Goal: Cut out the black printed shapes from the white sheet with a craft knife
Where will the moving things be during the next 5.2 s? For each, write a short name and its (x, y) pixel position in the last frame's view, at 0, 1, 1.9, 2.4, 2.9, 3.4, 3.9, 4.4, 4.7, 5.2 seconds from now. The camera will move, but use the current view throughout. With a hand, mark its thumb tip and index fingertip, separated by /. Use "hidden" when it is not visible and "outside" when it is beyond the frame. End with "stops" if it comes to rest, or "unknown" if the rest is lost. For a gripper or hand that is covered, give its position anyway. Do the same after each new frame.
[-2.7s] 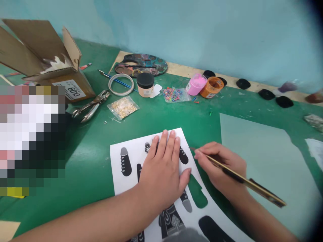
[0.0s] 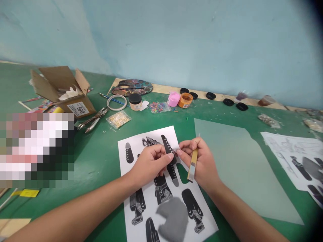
gold craft knife: (194, 161) (186, 154) (214, 151) (202, 141) (202, 145) (200, 147) (200, 148) (199, 149) (200, 150) (200, 152)
white sheet with black printed shapes: (160, 185) (147, 178) (137, 179) (133, 178) (135, 178) stops
left hand: (174, 154)/(164, 162) (169, 160)/(165, 143) (169, 144)/(173, 135) (169, 147)/(173, 136) (170, 149)/(173, 137) (171, 150)/(173, 136) unknown
right hand: (178, 150)/(193, 151) (178, 149)/(187, 149) (192, 139)/(180, 138) (199, 135)/(185, 144) (179, 151)/(179, 149) (178, 152)/(177, 153) (178, 152)/(177, 152) (178, 152)/(177, 153) (178, 153)/(177, 154) (180, 155)/(178, 156)

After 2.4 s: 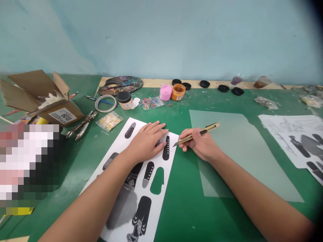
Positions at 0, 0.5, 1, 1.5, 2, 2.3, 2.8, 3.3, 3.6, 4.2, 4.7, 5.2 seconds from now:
gold craft knife: (198, 134) (198, 138) (196, 140) (196, 141) (196, 142) (197, 143) (197, 146) (197, 146) (199, 137) (201, 141) (190, 143) (191, 146)
white sheet with black printed shapes: (131, 180) (133, 180) (133, 180) (133, 180) (133, 180) (133, 179) (133, 178) (133, 179) (133, 179) (153, 195) (163, 191) (163, 192)
right hand: (194, 128)/(181, 139) (175, 146)/(176, 145) (175, 148)/(174, 148) (174, 148)/(174, 148) (175, 148)/(174, 149) (175, 148)/(174, 150) (177, 150)/(175, 152) (177, 150)/(175, 152) (176, 143)/(178, 143) (177, 142)/(178, 143) (169, 141)/(170, 144) (167, 143)/(168, 146)

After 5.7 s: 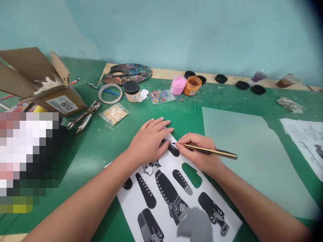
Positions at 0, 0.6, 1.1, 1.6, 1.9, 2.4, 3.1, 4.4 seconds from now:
gold craft knife: (206, 151) (205, 153) (206, 154) (207, 164) (212, 160) (217, 146) (211, 138) (211, 139)
white sheet with black printed shapes: (172, 198) (172, 197) (172, 197) (171, 198) (160, 195) (143, 185) (144, 181) (144, 182)
left hand: (169, 141)/(174, 130) (168, 141)/(173, 130) (168, 141)/(174, 130) (165, 144)/(164, 137) (177, 164)/(168, 135) (166, 169)/(174, 141) (167, 168)/(177, 149) (168, 168)/(178, 149)
right hand: (178, 144)/(179, 149) (178, 146)/(180, 153) (179, 147)/(181, 152) (181, 151)/(178, 151) (182, 148)/(183, 150) (187, 142)/(188, 143) (186, 144)/(185, 143) (186, 144)/(185, 144)

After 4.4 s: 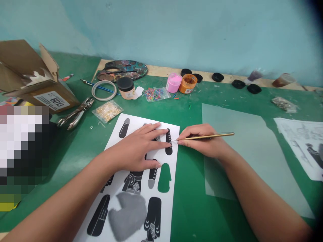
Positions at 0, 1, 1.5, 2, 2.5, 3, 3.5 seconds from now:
gold craft knife: (204, 137) (183, 148) (184, 142) (191, 146) (195, 150) (193, 155) (193, 158)
white sheet with black printed shapes: (135, 180) (135, 181) (136, 179) (134, 181) (134, 185) (134, 186) (133, 188)
left hand: (160, 166)/(171, 147) (161, 145)/(165, 139) (162, 147)/(160, 151) (165, 142)/(159, 149) (170, 148)/(161, 154) (170, 150)/(160, 155) (171, 154)/(158, 158)
right hand: (179, 142)/(179, 143) (169, 158)/(170, 139) (169, 150)/(171, 128) (172, 150)/(187, 141) (174, 148)/(190, 142) (176, 148)/(192, 150) (176, 150)/(191, 152)

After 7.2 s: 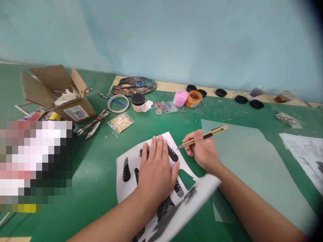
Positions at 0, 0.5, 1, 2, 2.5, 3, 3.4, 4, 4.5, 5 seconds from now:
gold craft knife: (203, 137) (205, 151) (203, 156) (202, 159) (202, 162) (203, 163) (203, 164) (207, 159) (190, 158) (228, 164)
white sheet with black printed shapes: (160, 195) (162, 197) (163, 197) (163, 196) (164, 196) (163, 197) (164, 197) (162, 197) (160, 204) (181, 174)
left hand: (177, 161)/(166, 141) (175, 161)/(166, 143) (173, 165)/(172, 153) (174, 168)/(175, 155) (175, 170)/(175, 154) (175, 169)/(174, 155) (175, 169)/(175, 154) (175, 169)/(176, 155) (173, 164)/(174, 153) (200, 150)/(190, 156)
right hand: (197, 129)/(184, 141) (177, 146)/(180, 148) (177, 149)/(179, 153) (177, 151)/(178, 156) (176, 152)/(179, 158) (177, 153)/(181, 159) (177, 153)/(181, 160) (178, 148)/(184, 153) (174, 154)/(180, 150) (208, 147)/(216, 150)

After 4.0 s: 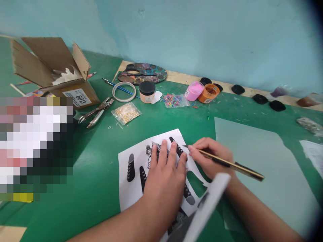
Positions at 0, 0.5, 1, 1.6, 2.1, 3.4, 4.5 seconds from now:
gold craft knife: (225, 162) (203, 159) (255, 172) (243, 177) (238, 174) (236, 163) (236, 154)
white sheet with black printed shapes: (168, 198) (167, 206) (195, 177) (195, 190) (191, 185) (152, 188) (149, 184)
left hand: (184, 169)/(185, 154) (183, 164)/(186, 152) (220, 153)/(205, 157) (214, 151)/(200, 155) (211, 155)/(203, 156) (191, 136)/(192, 135) (190, 145)/(195, 141)
right hand: (190, 147)/(195, 153) (184, 152)/(192, 149) (233, 150)/(240, 154) (221, 150)/(234, 159) (218, 151)/(232, 157) (216, 147)/(202, 140) (204, 153)/(202, 153)

